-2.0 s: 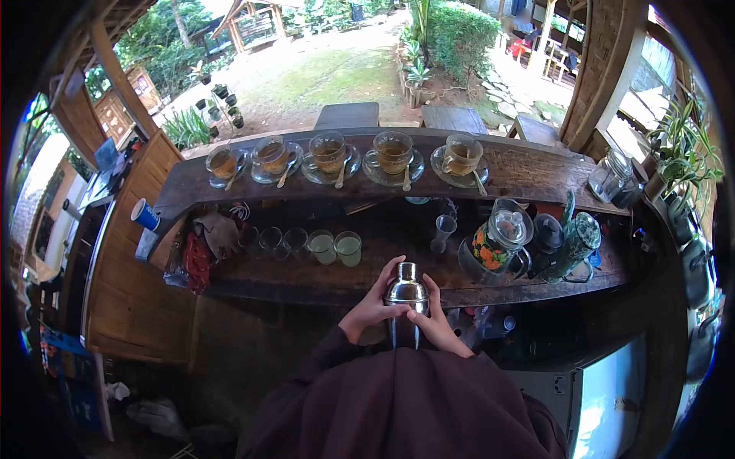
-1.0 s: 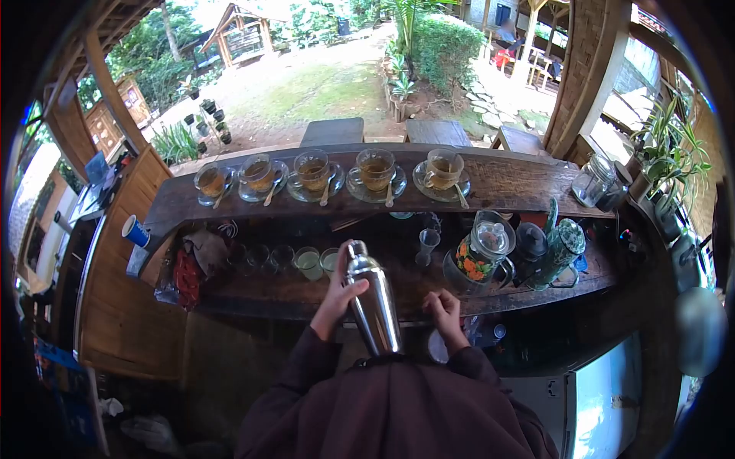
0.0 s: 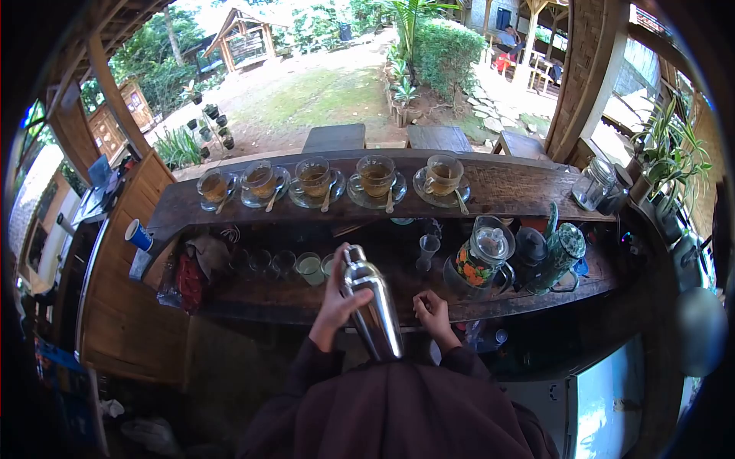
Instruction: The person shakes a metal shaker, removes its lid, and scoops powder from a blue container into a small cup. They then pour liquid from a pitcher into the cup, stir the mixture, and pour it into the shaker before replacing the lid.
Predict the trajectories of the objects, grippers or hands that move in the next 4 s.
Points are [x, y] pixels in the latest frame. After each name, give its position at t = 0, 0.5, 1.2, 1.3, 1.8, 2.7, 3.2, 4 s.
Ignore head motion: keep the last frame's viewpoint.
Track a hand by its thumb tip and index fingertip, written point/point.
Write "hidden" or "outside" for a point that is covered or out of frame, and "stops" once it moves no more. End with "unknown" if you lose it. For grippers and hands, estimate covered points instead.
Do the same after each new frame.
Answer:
stainless steel cocktail shaker: [371, 304] [362, 298] [344, 281] [326, 272] [337, 278] [350, 285] [352, 293] [371, 300]
left hand: [369, 293]/[343, 244] [357, 289]/[326, 246] [336, 271]/[299, 236] [313, 260]/[274, 230] [327, 267]/[293, 231] [343, 273]/[310, 233] [347, 283]/[312, 239] [369, 290]/[337, 245]

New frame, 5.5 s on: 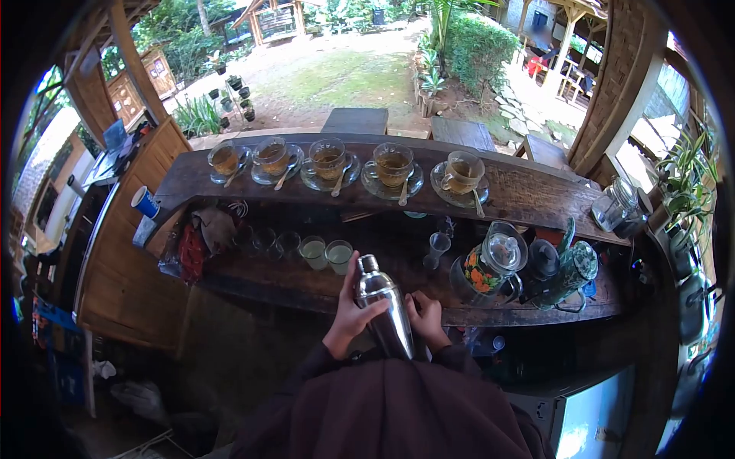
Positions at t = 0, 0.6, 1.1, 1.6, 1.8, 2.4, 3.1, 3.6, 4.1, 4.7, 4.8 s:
stainless steel cocktail shaker: [385, 311] [358, 289] [356, 283] [367, 283] [388, 304] [369, 291] [358, 287] [364, 292] [359, 288] [380, 311] [381, 308]
left hand: [385, 303]/[354, 253] [354, 282]/[313, 232] [354, 276]/[310, 228] [367, 277]/[324, 225] [391, 298]/[357, 245] [369, 283]/[332, 237] [353, 281]/[315, 237] [359, 284]/[323, 239] [357, 279]/[318, 238] [379, 303]/[346, 258] [378, 299]/[345, 257]

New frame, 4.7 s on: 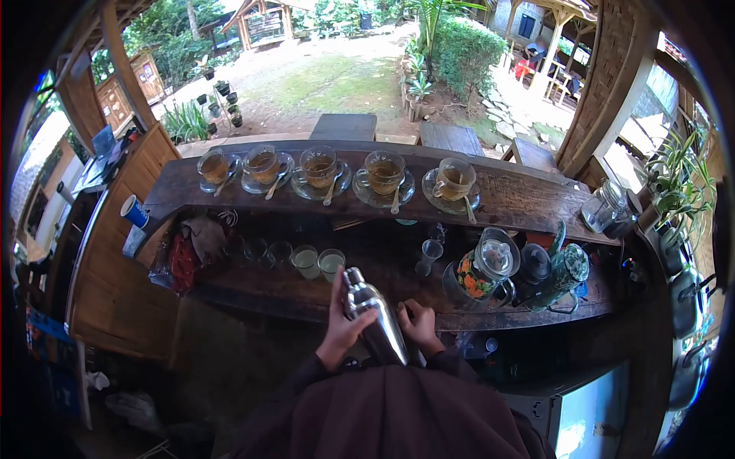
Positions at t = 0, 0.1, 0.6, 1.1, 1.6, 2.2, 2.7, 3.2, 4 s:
stainless steel cocktail shaker: [376, 320] [376, 317] [384, 316] [385, 313] [374, 312] [343, 299] [341, 291] [355, 306] [340, 287]
left hand: [375, 312]/[340, 268] [374, 308]/[339, 266] [385, 308]/[351, 260] [388, 309]/[360, 257] [375, 306]/[345, 255] [338, 292]/[305, 240] [339, 286]/[302, 232] [358, 305]/[324, 241] [333, 276]/[296, 231]

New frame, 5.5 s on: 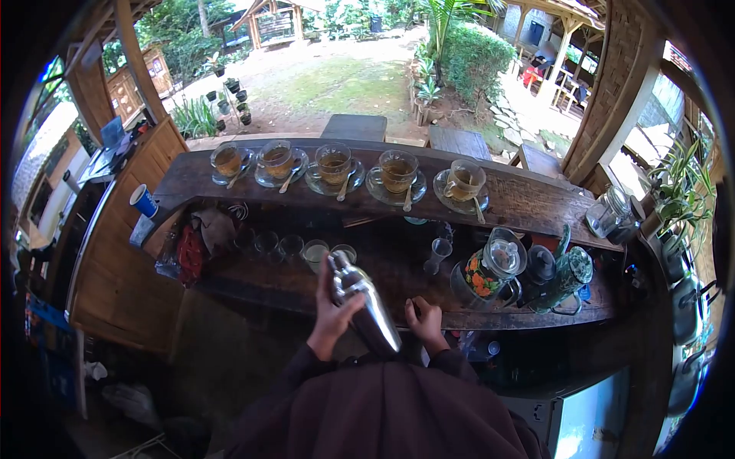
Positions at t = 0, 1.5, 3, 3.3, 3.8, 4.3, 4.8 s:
stainless steel cocktail shaker: [364, 306] [378, 321] [377, 304] [383, 313] [379, 315] [382, 318] [381, 321]
left hand: [361, 298]/[328, 254] [382, 316]/[351, 265] [382, 300]/[350, 250] [388, 310]/[360, 256] [381, 309]/[353, 260] [388, 314]/[363, 263] [384, 318]/[354, 269]

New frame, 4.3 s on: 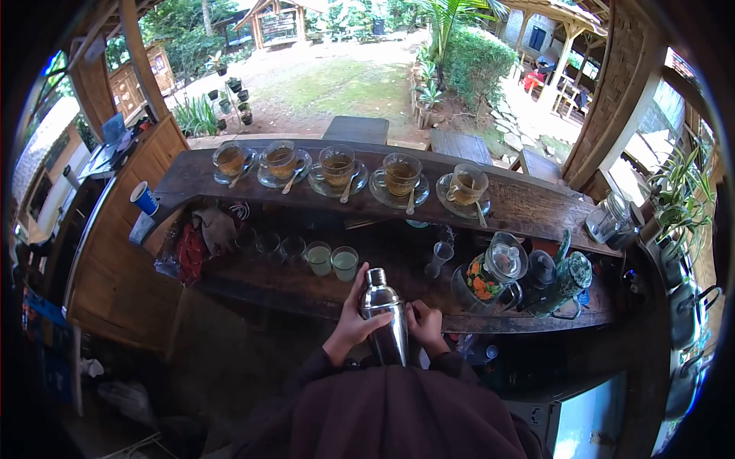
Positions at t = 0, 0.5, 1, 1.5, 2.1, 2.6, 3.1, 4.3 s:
stainless steel cocktail shaker: [385, 320] [383, 324] [389, 323] [381, 316] [374, 308] [366, 298] [356, 290] [390, 317]
left hand: [390, 317]/[366, 266] [386, 320]/[356, 271] [394, 320]/[366, 269] [383, 311]/[358, 263] [376, 301]/[346, 252] [369, 291]/[334, 240] [351, 282]/[316, 233] [394, 316]/[363, 262]

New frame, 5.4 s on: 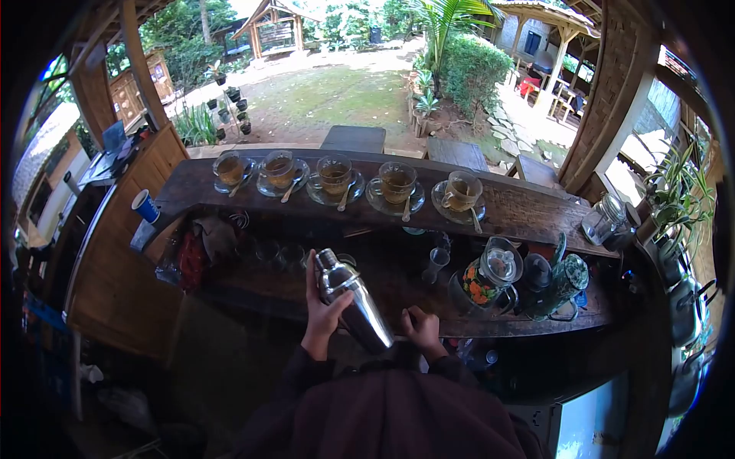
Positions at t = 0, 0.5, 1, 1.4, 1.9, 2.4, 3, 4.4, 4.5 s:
stainless steel cocktail shaker: [355, 303] [359, 303] [358, 299] [363, 299] [384, 316] [409, 299] [416, 291] [413, 287] [399, 304]
left hand: [352, 295]/[315, 251] [355, 293]/[320, 249] [359, 289]/[325, 245] [366, 293]/[332, 246] [393, 329]/[375, 266] [348, 294]/[354, 269] [275, 281]/[273, 273] [361, 288]/[360, 297] [363, 289]/[360, 295]
right hand: [405, 311]/[409, 316] [406, 311]/[410, 316] [406, 311]/[409, 314] [407, 309]/[410, 314] [385, 349]/[394, 272] [422, 292]/[452, 250] [424, 286]/[456, 247] [415, 291]/[458, 249] [394, 308]/[435, 258]

